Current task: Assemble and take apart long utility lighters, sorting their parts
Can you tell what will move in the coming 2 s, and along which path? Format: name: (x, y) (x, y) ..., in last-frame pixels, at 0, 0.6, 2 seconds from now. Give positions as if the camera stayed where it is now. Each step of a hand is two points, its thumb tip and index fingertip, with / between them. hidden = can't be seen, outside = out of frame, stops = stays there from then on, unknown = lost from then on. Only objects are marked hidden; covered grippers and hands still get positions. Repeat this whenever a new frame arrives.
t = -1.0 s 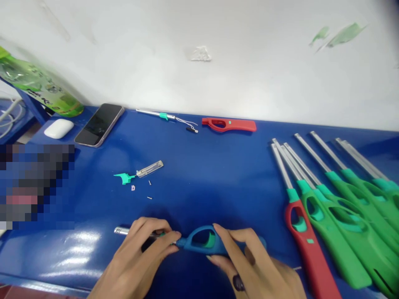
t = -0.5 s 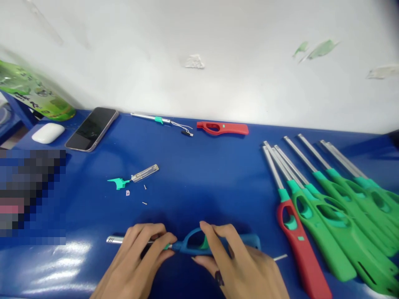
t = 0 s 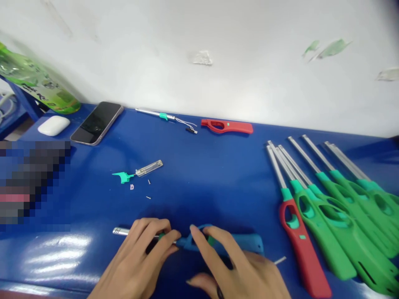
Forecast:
blue casing half with slot: (221, 243) (219, 240) (238, 188)
metal nozzle tube with wires: (156, 236) (157, 236) (166, 234)
small screwdriver: (238, 266) (234, 265) (282, 284)
left hand: (166, 241)/(180, 235) (171, 240)/(181, 234) (194, 234)/(204, 233)

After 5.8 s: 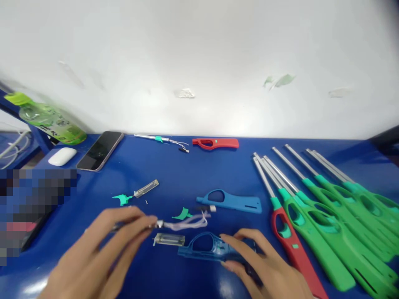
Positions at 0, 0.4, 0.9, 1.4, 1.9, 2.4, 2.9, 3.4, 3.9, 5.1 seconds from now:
blue casing half with slot: (229, 202) (229, 202) (229, 202) (229, 202) (229, 202) (225, 200) (225, 169) (225, 184) (223, 185) (221, 180)
blue casing half with green switch: (218, 249) hidden hidden hidden (221, 169) (222, 169) (222, 169) (222, 169) (222, 169) (227, 189)
metal nozzle tube with wires: hidden (148, 160) (149, 155) (148, 156) (150, 157) (151, 155) (151, 156) (151, 156) (151, 156) (149, 152)

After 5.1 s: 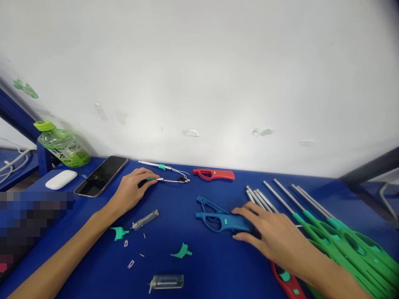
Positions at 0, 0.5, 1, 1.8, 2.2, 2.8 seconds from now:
blue casing half with green switch: (227, 222) (225, 213) (221, 214) (222, 205) (223, 203) hidden
right hand: (237, 231)/(231, 211) (239, 222)/(234, 205) (233, 221)/(227, 207) (233, 211)/(227, 197) (233, 213)/(227, 201) (168, 187)/(169, 174)

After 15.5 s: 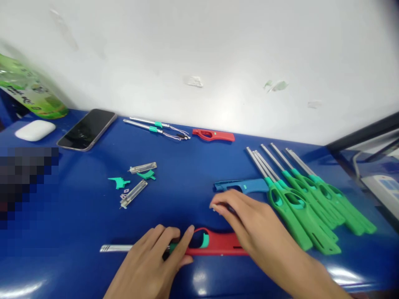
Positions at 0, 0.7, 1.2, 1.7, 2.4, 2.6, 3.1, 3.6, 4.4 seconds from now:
red utility lighter: (212, 243) (217, 251) (236, 249) (227, 253) (228, 252) (227, 248) (223, 245) (222, 246) (231, 249)
red casing half with green switch: hidden hidden hidden (233, 253) (234, 252) (238, 258) (265, 223) stops
small screwdriver: hidden (264, 248) (290, 245) (273, 259) (259, 264) (275, 280) (294, 262) (279, 264) (296, 272)
tiny screw: (214, 209) (172, 194) stops
green trigger: (205, 241) (211, 247) (226, 248) (217, 255) (219, 254) (220, 257) (211, 248) (205, 251) (184, 220)
left hand: (180, 253)/(192, 231) (183, 266)/(190, 237) (183, 268)/(193, 246) (181, 256)/(203, 239) (186, 249)/(200, 235) (182, 248)/(200, 233) (185, 250)/(206, 245) (180, 254)/(197, 245) (208, 248)/(220, 243)
right hand: (217, 206)/(211, 207) (228, 273)/(234, 252) (256, 259)/(246, 234) (241, 266)/(228, 233) (227, 264)/(219, 237) (245, 278)/(231, 245) (263, 240)/(254, 220) (257, 241)/(237, 232) (269, 252)/(251, 244)

